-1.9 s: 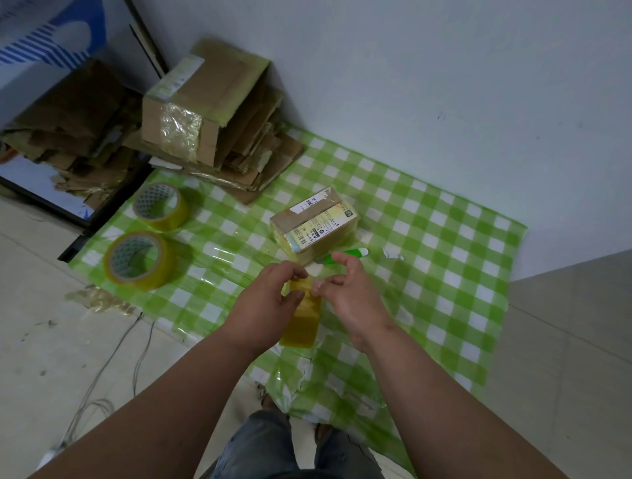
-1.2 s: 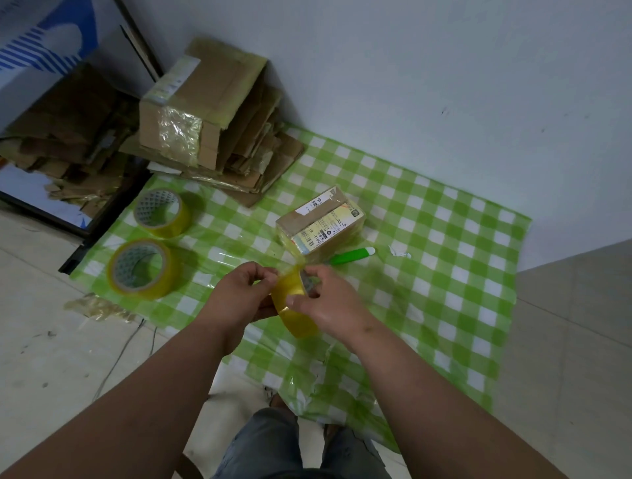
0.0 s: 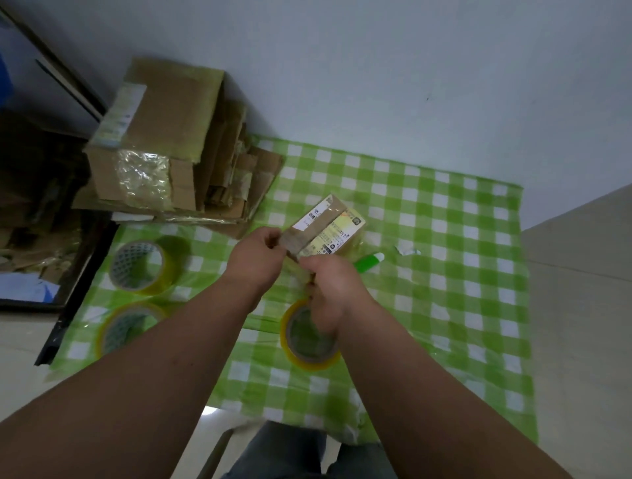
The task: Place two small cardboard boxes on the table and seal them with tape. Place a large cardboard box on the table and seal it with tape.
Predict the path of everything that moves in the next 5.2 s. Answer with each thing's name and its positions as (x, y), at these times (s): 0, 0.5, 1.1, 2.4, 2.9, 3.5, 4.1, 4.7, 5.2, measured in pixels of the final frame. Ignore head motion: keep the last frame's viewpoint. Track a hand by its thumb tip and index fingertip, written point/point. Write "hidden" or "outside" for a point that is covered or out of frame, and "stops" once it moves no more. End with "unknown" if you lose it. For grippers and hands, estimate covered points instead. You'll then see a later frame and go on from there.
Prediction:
small cardboard box with printed label: (323, 232) (325, 238) (323, 248) (321, 257) (316, 216) (314, 238) (312, 179) (306, 160) (303, 148)
long brown cardboard box: (156, 133) (156, 133) (156, 133) (156, 133) (156, 133) (156, 133) (156, 133) (159, 123) (155, 114)
left hand: (282, 242)/(277, 227) (295, 240)/(291, 215) (330, 195)/(315, 197) (310, 219)/(298, 215) (295, 193)/(294, 203) (281, 241)/(281, 236) (237, 239)/(230, 232) (207, 168)/(204, 131) (149, 130)/(168, 118)
right hand: (291, 260)/(289, 259) (310, 247)/(317, 237) (345, 208)/(355, 204) (336, 212)/(345, 213) (343, 209)/(354, 213) (340, 251)/(337, 261) (328, 190)/(326, 198) (310, 162)/(330, 142) (273, 176)/(279, 158)

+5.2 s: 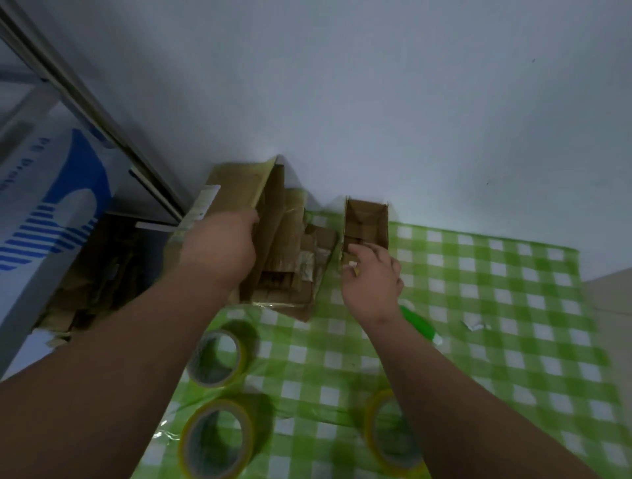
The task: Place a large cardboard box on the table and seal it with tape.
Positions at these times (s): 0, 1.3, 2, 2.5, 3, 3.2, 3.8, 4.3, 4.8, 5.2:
long brown cardboard box: (235, 212) (344, 405) (306, 354) (297, 356) (295, 355) (293, 348) (311, 361) (319, 379) (315, 388) (312, 393)
left hand: (239, 234)/(252, 219) (261, 363)/(304, 344) (264, 329)/(290, 303) (254, 326)/(288, 300) (242, 320)/(283, 296) (246, 312)/(282, 289) (254, 303)/(276, 284) (273, 332)/(278, 310) (257, 386)/(265, 325) (253, 371)/(258, 327)
right hand: (348, 264)/(349, 244) (437, 388)/(420, 350) (387, 363)/(383, 332) (373, 367)/(371, 333) (371, 363)/(372, 331) (372, 353)/(372, 324) (372, 356)/(377, 339) (372, 366)/(370, 367) (366, 385)/(373, 373) (378, 396)/(385, 379)

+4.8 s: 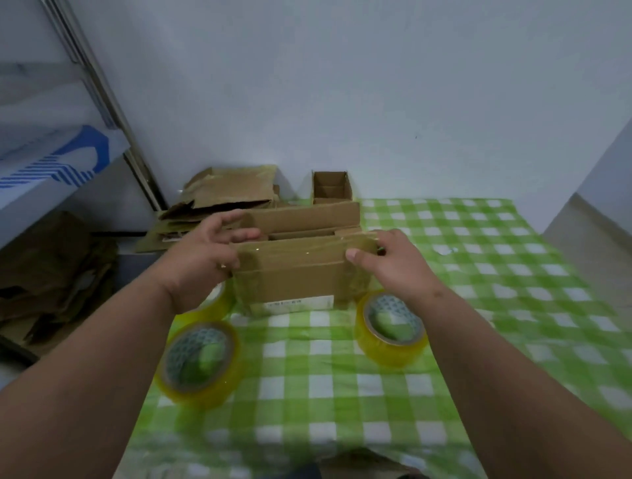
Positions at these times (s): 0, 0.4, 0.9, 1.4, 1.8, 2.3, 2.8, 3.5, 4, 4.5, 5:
yellow tape roll: (391, 327) (391, 327) (391, 327) (391, 327) (391, 327) (379, 331) (405, 301) (417, 261) (425, 246) (345, 258) (322, 265)
long brown cardboard box: (299, 260) (302, 263) (304, 265) (304, 272) (306, 272) (311, 271) (308, 272) (299, 235) (333, 302) (328, 311) (328, 311)
left hand: (243, 264)/(249, 216) (239, 267)/(242, 217) (255, 257)/(256, 203) (270, 259)/(273, 237) (282, 274)/(277, 235) (285, 270)/(278, 237) (272, 282)/(274, 243) (248, 243)/(243, 216) (303, 304)/(302, 282) (303, 296)/(290, 255) (280, 279)/(274, 295)
right hand: (346, 246)/(352, 248) (358, 257)/(364, 250) (355, 254)/(379, 209) (348, 254)/(337, 237) (335, 257)/(340, 234) (353, 304)/(383, 320) (397, 290)/(396, 296) (413, 256)/(416, 273) (410, 253)/(414, 264) (325, 300)/(339, 300) (303, 306)/(315, 289)

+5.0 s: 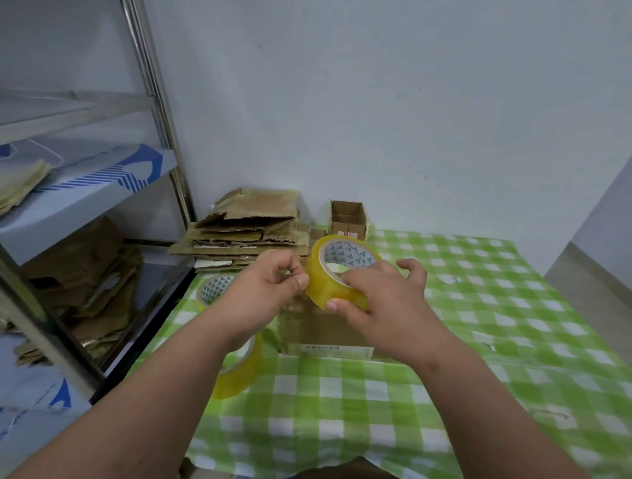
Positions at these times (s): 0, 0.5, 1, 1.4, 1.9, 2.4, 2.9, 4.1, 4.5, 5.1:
yellow tape roll: (342, 271) (341, 274) (367, 259) (408, 262) (459, 279) (463, 276) (490, 278) (468, 312) (465, 318) (454, 321)
left hand: (307, 276)/(303, 286) (296, 266)/(292, 278) (275, 263)/(284, 272) (271, 265)/(282, 271) (268, 265)/(280, 266) (270, 265)/(278, 269) (267, 269)/(277, 270) (260, 295)/(266, 295) (275, 295)/(271, 294) (303, 281)/(306, 244)
right hand: (327, 297)/(336, 289) (331, 279)/(355, 269) (380, 275)/(368, 248) (414, 282)/(416, 250) (453, 244)/(452, 257) (474, 247)/(474, 260) (487, 247)/(487, 262) (443, 278)/(452, 293) (447, 284)/(446, 295) (455, 284)/(432, 272)

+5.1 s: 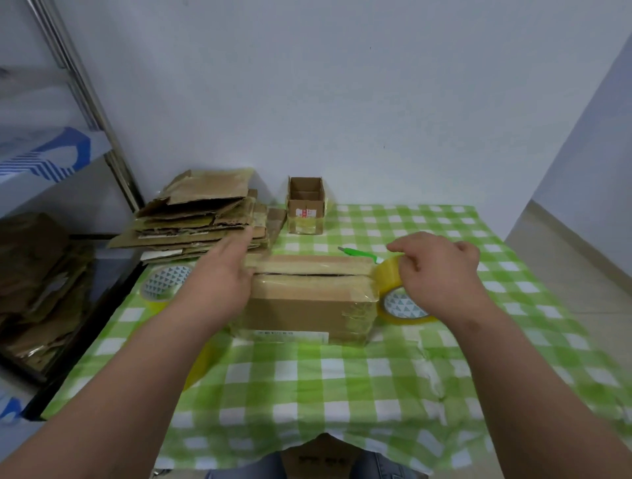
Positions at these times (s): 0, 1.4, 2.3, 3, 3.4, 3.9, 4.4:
yellow tape roll: (405, 292) (442, 276) (340, 359) (339, 338) (326, 315) (320, 346) (308, 339)
long brown cardboard box: (306, 299) (312, 301) (321, 264) (323, 256) (316, 244) (313, 252) (308, 250)
left hand: (249, 264)/(251, 225) (303, 312)/(284, 249) (329, 283)/(304, 237) (310, 293)/(337, 259) (298, 271)/(326, 248) (297, 269)/(324, 248) (302, 280)/(313, 242)
right hand: (404, 255)/(383, 244) (347, 331)/(351, 269) (331, 314)/(339, 259) (327, 312)/(344, 290) (322, 310)/(338, 278) (324, 326)/(330, 301) (341, 311)/(338, 299)

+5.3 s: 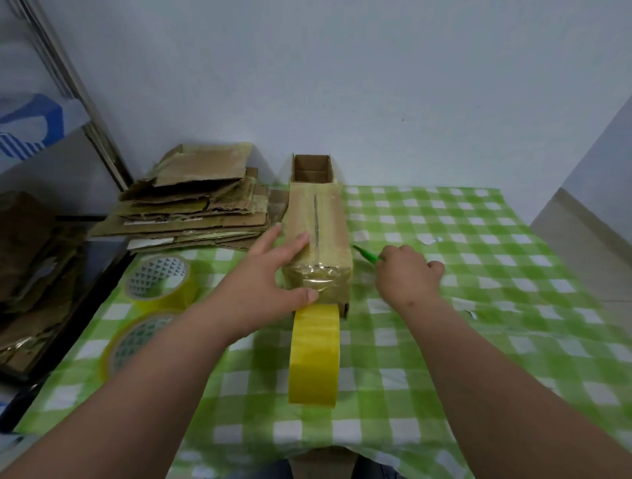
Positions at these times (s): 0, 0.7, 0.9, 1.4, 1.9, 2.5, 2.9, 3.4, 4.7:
green utility knife: (368, 256) (365, 332) (358, 336) (337, 330) (319, 331) (348, 322) (394, 322) (439, 365) (439, 365)
left hand: (317, 294)/(313, 230) (325, 314)/(305, 262) (325, 320)/(302, 261) (323, 324)/(300, 261) (323, 316)/(299, 258) (320, 313)/(298, 256) (320, 314)/(302, 256) (318, 315)/(303, 254) (312, 318)/(294, 266)
right hand: (388, 262)/(382, 260) (358, 296)/(344, 301) (353, 301)/(339, 297) (340, 292)/(334, 288) (326, 288)/(323, 288) (351, 286)/(350, 289) (398, 301)/(394, 292) (320, 265)/(334, 233) (294, 366)/(292, 352)

